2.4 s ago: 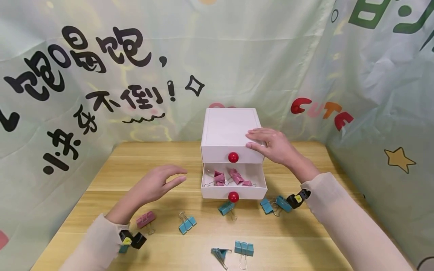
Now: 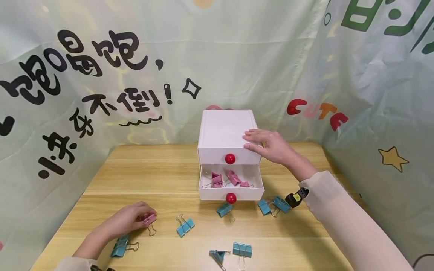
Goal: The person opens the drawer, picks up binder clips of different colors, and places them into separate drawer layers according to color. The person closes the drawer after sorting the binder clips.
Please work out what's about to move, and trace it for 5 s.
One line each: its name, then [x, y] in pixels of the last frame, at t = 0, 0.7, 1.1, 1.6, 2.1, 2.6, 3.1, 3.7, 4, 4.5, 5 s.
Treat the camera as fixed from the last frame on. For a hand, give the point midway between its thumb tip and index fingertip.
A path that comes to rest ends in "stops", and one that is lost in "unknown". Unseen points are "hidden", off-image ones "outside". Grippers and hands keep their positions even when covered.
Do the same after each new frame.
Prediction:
pink binder clip: [149, 220] [152, 218] [155, 213] [163, 201] [176, 189] [196, 179] [211, 172] [236, 171] [248, 175] [251, 176] [245, 180]
left hand: [155, 220] [157, 218] [159, 213] [168, 201] [181, 190] [199, 179] [216, 172] [240, 174] [250, 179] stops

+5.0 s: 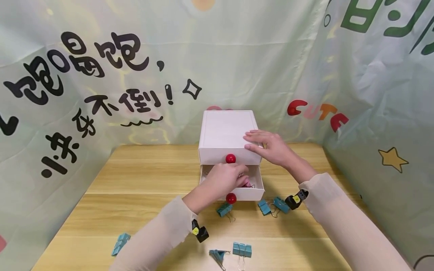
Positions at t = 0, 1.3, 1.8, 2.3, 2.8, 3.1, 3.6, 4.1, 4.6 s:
white middle drawer with red knob: [233, 190] [233, 190] [233, 190] [231, 189] [231, 183] [231, 180] [231, 176] [230, 174] [230, 171]
left hand: [251, 177] [239, 211] [236, 212] [238, 203] [238, 196] [238, 191] [237, 185] [236, 179] [237, 177]

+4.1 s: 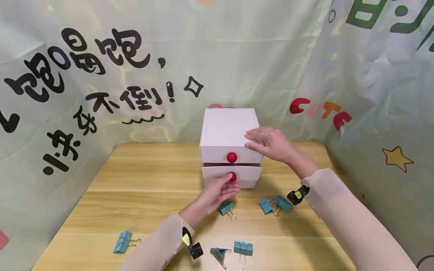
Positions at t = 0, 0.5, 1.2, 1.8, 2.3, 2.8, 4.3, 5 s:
white bottom drawer with red knob: [240, 184] [240, 184] [240, 184] [229, 182] [230, 182] [231, 182] [231, 197] [231, 197]
blue binder clip: [227, 208] [227, 208] [227, 208] [227, 208] [227, 208] [227, 208] [227, 208] [227, 233]
left hand: [238, 178] [238, 176] [231, 188] [234, 186] [236, 186] [237, 188] [233, 220] [232, 236]

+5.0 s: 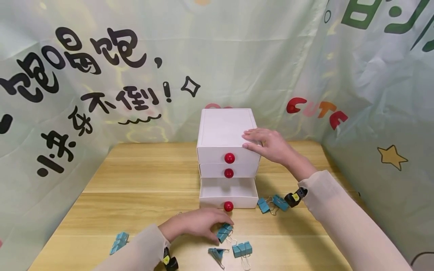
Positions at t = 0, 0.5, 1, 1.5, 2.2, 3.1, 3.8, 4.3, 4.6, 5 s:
blue binder clip: [224, 233] [226, 228] [229, 206] [221, 188] [216, 188] [211, 192] stops
blue binder clip: [216, 254] [216, 254] [216, 254] [216, 254] [216, 254] [216, 254] [216, 254] [217, 253] [217, 253] [222, 244]
left hand: [230, 235] [232, 231] [236, 209] [229, 189] [224, 190] [232, 211] [224, 252] [224, 258] [227, 258] [230, 249]

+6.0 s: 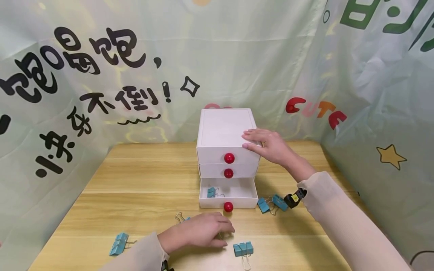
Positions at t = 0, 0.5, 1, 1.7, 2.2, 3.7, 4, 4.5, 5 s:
blue binder clip: [220, 236] [220, 214] [225, 197] [231, 191] [237, 195] stops
blue binder clip: [243, 249] [243, 249] [243, 249] [243, 249] [243, 249] [243, 249] [244, 251] [241, 248] [239, 240]
left hand: [235, 240] [237, 218] [242, 200] [245, 192] [242, 190] [249, 256] [253, 258] [249, 254] [248, 245]

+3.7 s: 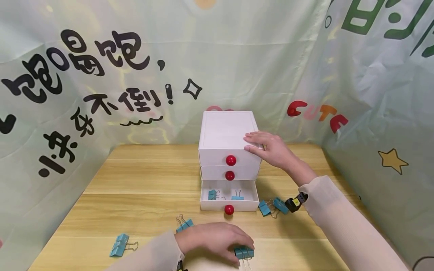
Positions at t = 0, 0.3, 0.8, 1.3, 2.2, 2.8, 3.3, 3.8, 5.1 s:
blue binder clip: [244, 253] [246, 254] [242, 250] [240, 242] [238, 205] [227, 190] [225, 193] [221, 195] [221, 195]
left hand: [251, 258] [254, 260] [250, 257] [249, 248] [247, 208] [235, 192] [232, 191] [229, 194] [200, 214]

